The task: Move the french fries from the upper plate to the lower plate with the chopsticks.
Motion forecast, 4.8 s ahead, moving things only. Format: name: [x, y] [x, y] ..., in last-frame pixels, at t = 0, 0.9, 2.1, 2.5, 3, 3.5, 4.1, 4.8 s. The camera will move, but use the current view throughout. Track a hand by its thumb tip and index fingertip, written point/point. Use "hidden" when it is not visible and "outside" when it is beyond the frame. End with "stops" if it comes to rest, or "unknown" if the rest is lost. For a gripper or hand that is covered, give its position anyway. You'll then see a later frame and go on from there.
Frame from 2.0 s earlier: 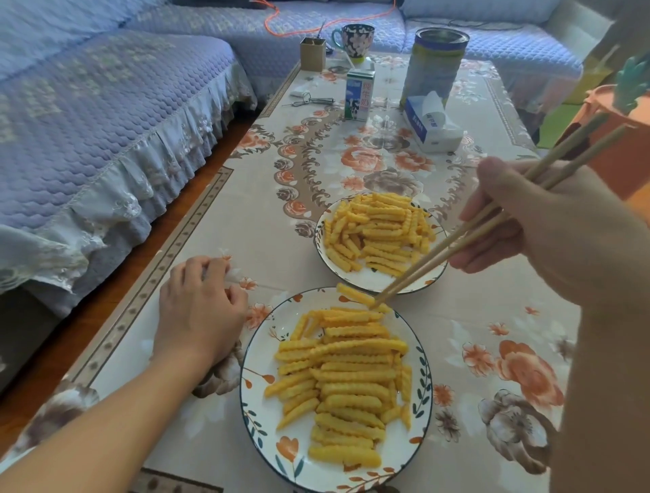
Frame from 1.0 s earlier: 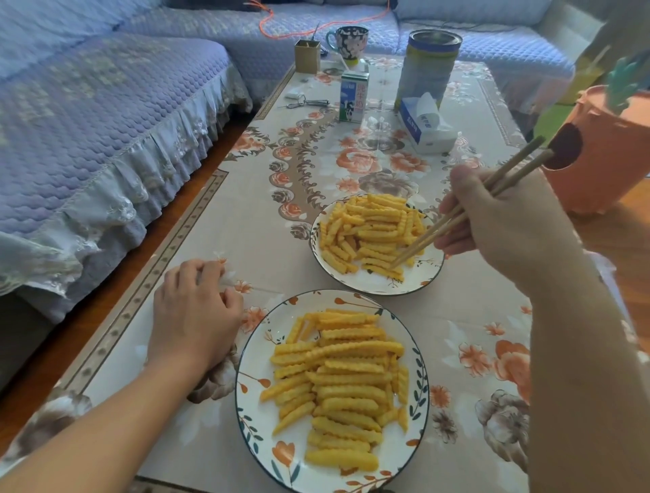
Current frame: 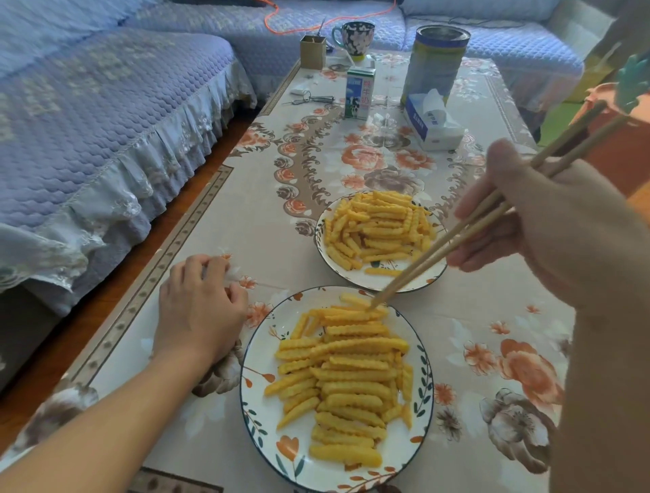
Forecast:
pair of wooden chopsticks: [492, 210] [468, 213] [471, 205] [467, 207] [454, 211] [459, 207] [350, 293] [434, 211]
crinkle-cut french fry: [364, 303] [350, 313] hidden hidden hidden hidden hidden hidden
crinkle-cut french fry: [383, 271] [385, 273] [355, 307] stops
crinkle-cut french fry: [384, 257] [384, 257] [386, 258] [353, 284] [336, 306] stops
crinkle-cut french fry: hidden hidden hidden hidden hidden [394, 261] [303, 409] [295, 424]
right hand: [486, 141]/[459, 215] [452, 176]/[441, 214] [455, 169]/[441, 202] [458, 154]/[440, 207] [448, 154]/[431, 207] [449, 167]/[435, 208] [320, 239]/[333, 297] [404, 166]/[401, 215]

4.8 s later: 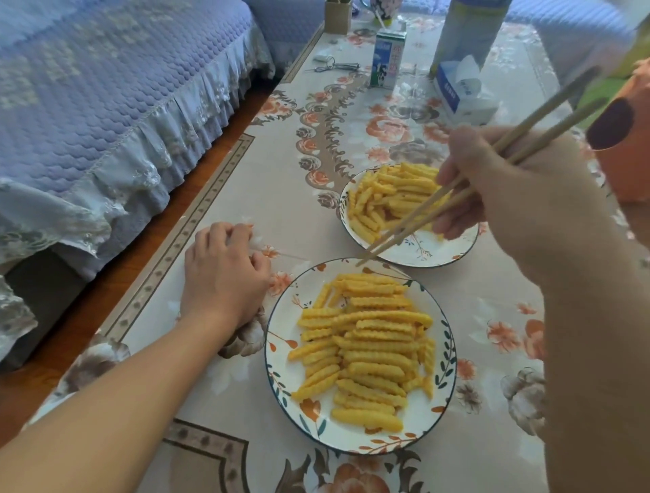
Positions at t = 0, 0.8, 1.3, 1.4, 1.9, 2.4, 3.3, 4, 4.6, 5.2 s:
pair of wooden chopsticks: [479, 177] [451, 182] [467, 181] [466, 183] [428, 203] [486, 168] [461, 195] [474, 174] [459, 183] [463, 178]
crinkle-cut french fry: hidden [375, 233] [378, 242] [379, 240] [318, 290] [319, 302] stops
crinkle-cut french fry: hidden hidden hidden hidden hidden [377, 231] [319, 296] [322, 315] stops
crinkle-cut french fry: hidden hidden hidden hidden hidden hidden hidden [371, 230] [376, 234] [328, 286]
right hand: [450, 127]/[442, 181] [442, 136]/[425, 172] [462, 133]/[442, 179] [460, 137]/[441, 183] [425, 138]/[405, 201] [478, 120]/[455, 164] [447, 131]/[428, 199] [459, 125]/[440, 169] [449, 136]/[433, 179] [451, 126]/[433, 177]

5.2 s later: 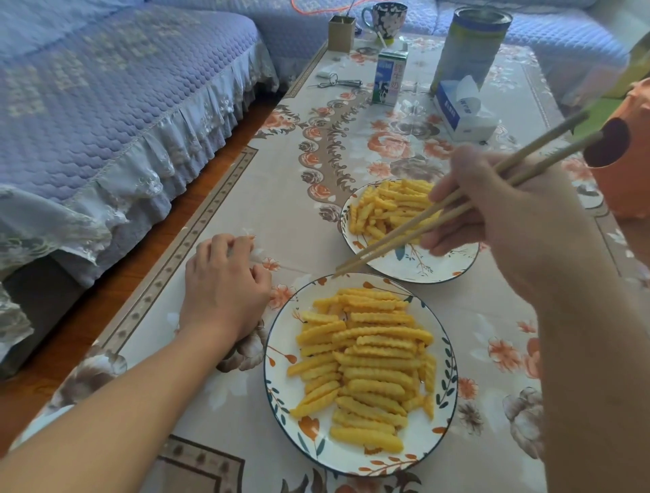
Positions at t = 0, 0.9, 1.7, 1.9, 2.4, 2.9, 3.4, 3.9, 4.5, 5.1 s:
pair of wooden chopsticks: [463, 199] [473, 198] [476, 195] [456, 201] [417, 255] [413, 249] [403, 258] [403, 258] [403, 259] [407, 265]
crinkle-cut french fry: hidden [378, 246] [323, 308] stops
crinkle-cut french fry: hidden hidden [371, 245] [369, 244] [316, 359] [315, 349] stops
right hand: [452, 149]/[434, 197] [461, 156]/[443, 197] [466, 151]/[449, 189] [447, 161]/[430, 195] [383, 212]/[384, 264] [367, 224]/[382, 254] [359, 241]/[374, 266] [367, 231]/[377, 259] [373, 221]/[376, 262] [377, 232]/[373, 271]

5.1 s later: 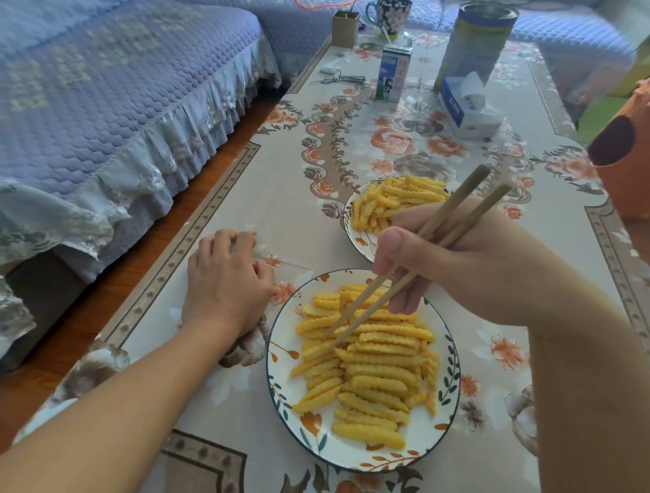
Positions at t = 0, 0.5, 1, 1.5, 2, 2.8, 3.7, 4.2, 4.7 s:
pair of wooden chopsticks: [412, 261] [416, 250] [412, 246] [422, 241] [511, 176] [418, 240] [473, 183] [506, 175] [415, 255]
crinkle-cut french fry: hidden hidden hidden hidden [394, 204] [318, 332] [315, 339] stops
crinkle-cut french fry: hidden hidden hidden hidden hidden hidden [367, 208] [375, 212] [313, 361]
right hand: [383, 227]/[378, 267] [387, 212]/[381, 255] [394, 201]/[387, 248] [405, 190]/[396, 236] [514, 126]/[481, 163] [391, 193]/[385, 243] [487, 135]/[454, 173] [514, 136]/[480, 169] [396, 213]/[394, 255]

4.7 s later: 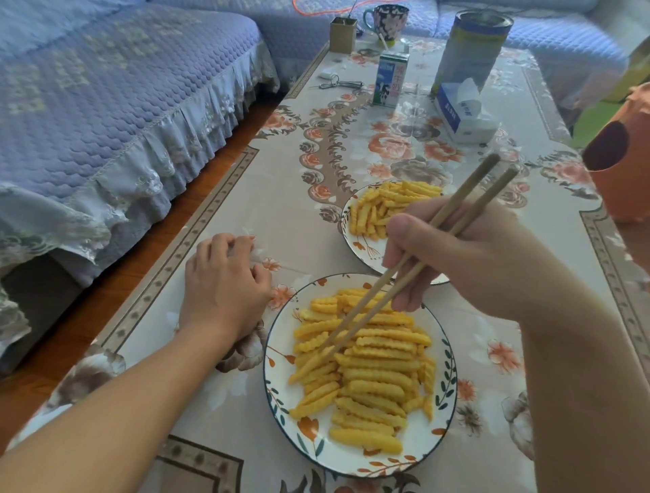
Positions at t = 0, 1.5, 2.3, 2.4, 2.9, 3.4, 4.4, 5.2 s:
pair of wooden chopsticks: [411, 260] [487, 317] [450, 437] [454, 438] [481, 430] [445, 413] [431, 206] [443, 397]
crinkle-cut french fry: [310, 366] [303, 407] hidden hidden hidden hidden hidden hidden
crinkle-cut french fry: hidden [329, 353] [327, 379] [326, 383] [327, 376] [312, 365] [314, 371] [314, 371]
crinkle-cut french fry: hidden hidden hidden hidden hidden hidden [361, 219] [312, 382]
left hand: [251, 269]/[247, 252] [253, 266]/[247, 248] [240, 264]/[247, 260] [232, 264]/[243, 262] [248, 306]/[255, 301] [242, 318]/[245, 291] [240, 317]/[243, 294] [238, 321]/[240, 297]
right hand: [392, 219]/[390, 260] [500, 240]/[454, 301] [461, 377]/[421, 395] [472, 377]/[424, 395] [483, 381]/[442, 396] [454, 368]/[414, 385] [438, 169]/[416, 192] [465, 340]/[423, 381]

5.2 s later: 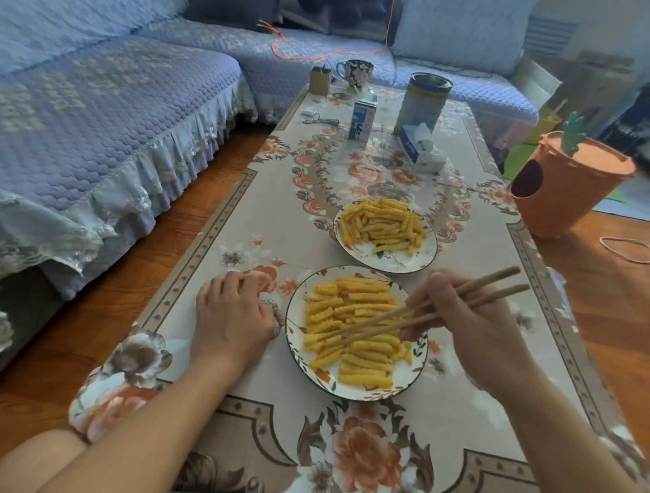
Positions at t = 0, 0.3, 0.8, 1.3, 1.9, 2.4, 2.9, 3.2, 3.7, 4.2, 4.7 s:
pair of wooden chopsticks: [422, 312] [447, 318] [408, 218] [420, 223] [415, 318] [420, 232] [439, 249] [418, 315] [422, 327] [459, 246] [401, 218]
crinkle-cut french fry: hidden hidden [346, 232] [351, 235] [323, 338] stops
crinkle-cut french fry: hidden hidden hidden hidden hidden [353, 241] [339, 282] [336, 367] [335, 367] stops
right hand: [433, 276]/[410, 307] [443, 293]/[432, 313] [422, 192]/[403, 212] [440, 194]/[414, 216] [416, 288]/[404, 309] [423, 206]/[410, 225] [452, 214]/[431, 244] [429, 266]/[416, 301] [429, 278]/[420, 310] [475, 219]/[450, 237] [404, 189]/[390, 210]

